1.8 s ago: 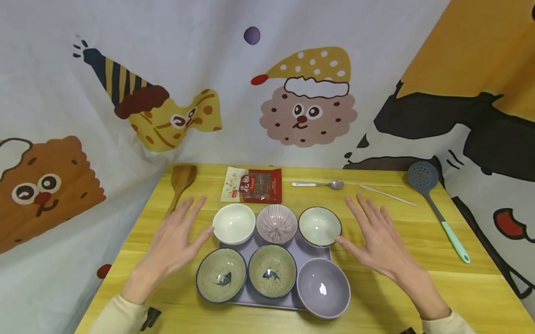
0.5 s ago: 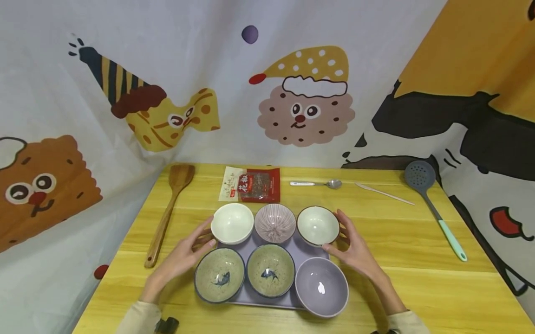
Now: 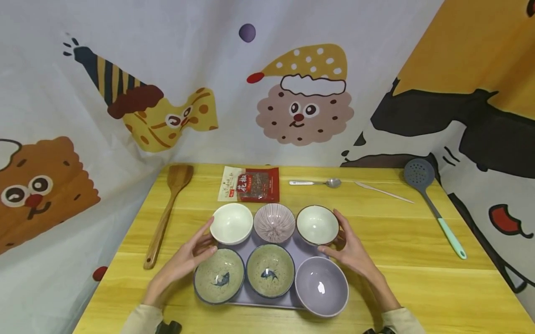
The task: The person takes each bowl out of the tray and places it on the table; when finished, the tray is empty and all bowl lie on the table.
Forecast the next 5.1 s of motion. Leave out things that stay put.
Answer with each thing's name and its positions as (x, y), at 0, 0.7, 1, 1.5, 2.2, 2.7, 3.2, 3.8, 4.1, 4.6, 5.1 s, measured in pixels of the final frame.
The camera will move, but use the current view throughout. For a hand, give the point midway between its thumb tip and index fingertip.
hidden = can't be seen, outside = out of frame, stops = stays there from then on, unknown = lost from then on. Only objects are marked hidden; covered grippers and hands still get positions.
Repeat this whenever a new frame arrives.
white bowl with brown rim: (318, 226) (318, 225) (318, 226) (321, 223) (348, 215) (388, 212) (429, 214) (426, 215) (422, 214) stops
right hand: (329, 230) (325, 229) (325, 229) (328, 226) (356, 218) (395, 216) (437, 219) (434, 220) (431, 218) (431, 217) (440, 213)

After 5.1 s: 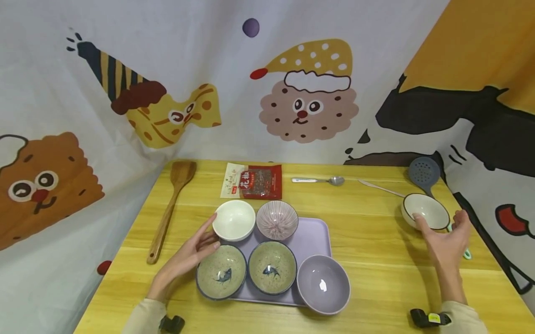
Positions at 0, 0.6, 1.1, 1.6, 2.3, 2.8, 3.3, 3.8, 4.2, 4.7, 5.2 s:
pink striped bowl: (277, 221) (277, 221) (277, 221) (277, 221) (277, 221) (277, 221) (284, 218) (289, 218) (296, 214) (314, 207) (345, 204)
right hand: (445, 213) (413, 196) (370, 197) (338, 205) (312, 215) (296, 221) (293, 222) (295, 222) (301, 218) (320, 210) (351, 208)

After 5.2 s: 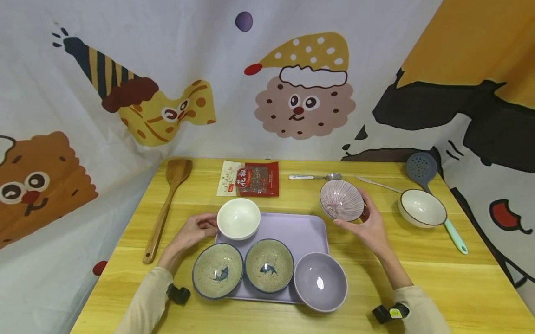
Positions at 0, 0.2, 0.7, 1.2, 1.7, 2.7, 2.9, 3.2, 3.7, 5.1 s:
pink striped bowl: (342, 201) (354, 202) (375, 208) (379, 211) (376, 207) stops
purple bowl: (320, 282) (320, 282) (320, 282) (320, 282) (320, 282) (320, 282) (320, 282) (320, 282) (321, 282) (330, 273)
right hand: (348, 205) (362, 206) (382, 212) (383, 213) (384, 209) (373, 229) (368, 238) (360, 254) (330, 279) (334, 274)

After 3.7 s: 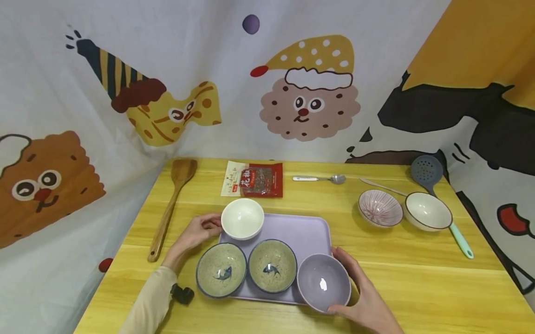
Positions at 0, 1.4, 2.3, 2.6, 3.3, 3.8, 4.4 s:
purple bowl: (324, 283) (333, 275) (363, 251) (380, 249) (424, 257) (452, 266) (453, 260)
gray-green bowl with blue fish: (273, 266) (273, 266) (275, 249) stops
gray-green bowl with blue fish: (222, 270) (222, 270) (226, 255) stops
plain white bowl: (242, 219) (242, 219) (243, 208) stops
lavender tray: (273, 257) (274, 257) (276, 242) stops
left hand: (224, 224) (226, 222) (226, 212) stops
right hand: (333, 280) (337, 276) (370, 254) (387, 252) (432, 258) (464, 267) (466, 261)

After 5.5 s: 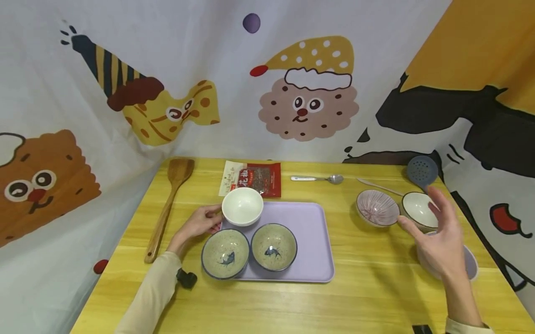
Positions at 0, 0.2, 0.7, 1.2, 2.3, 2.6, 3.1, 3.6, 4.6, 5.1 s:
gray-green bowl with blue fish: (274, 248) (274, 248) (274, 248) (274, 247) (285, 239) (290, 231) (310, 218) (338, 225) (369, 243) (381, 251)
right hand: (418, 205) (380, 197) (312, 216) (281, 244) (287, 241) (293, 232) (314, 221) (342, 228) (375, 245) (387, 253)

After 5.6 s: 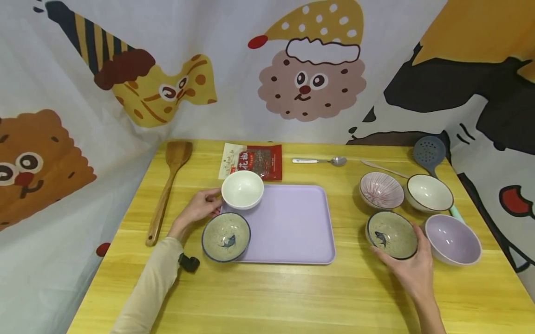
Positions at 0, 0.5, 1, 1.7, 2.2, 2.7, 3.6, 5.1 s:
plain white bowl: (242, 190) (242, 190) (242, 190) (242, 190) (242, 190) (242, 190) (258, 178) (371, 175)
right hand: (398, 238) (400, 238) (393, 223) (313, 187) (267, 187) (249, 192) (262, 180) (378, 180)

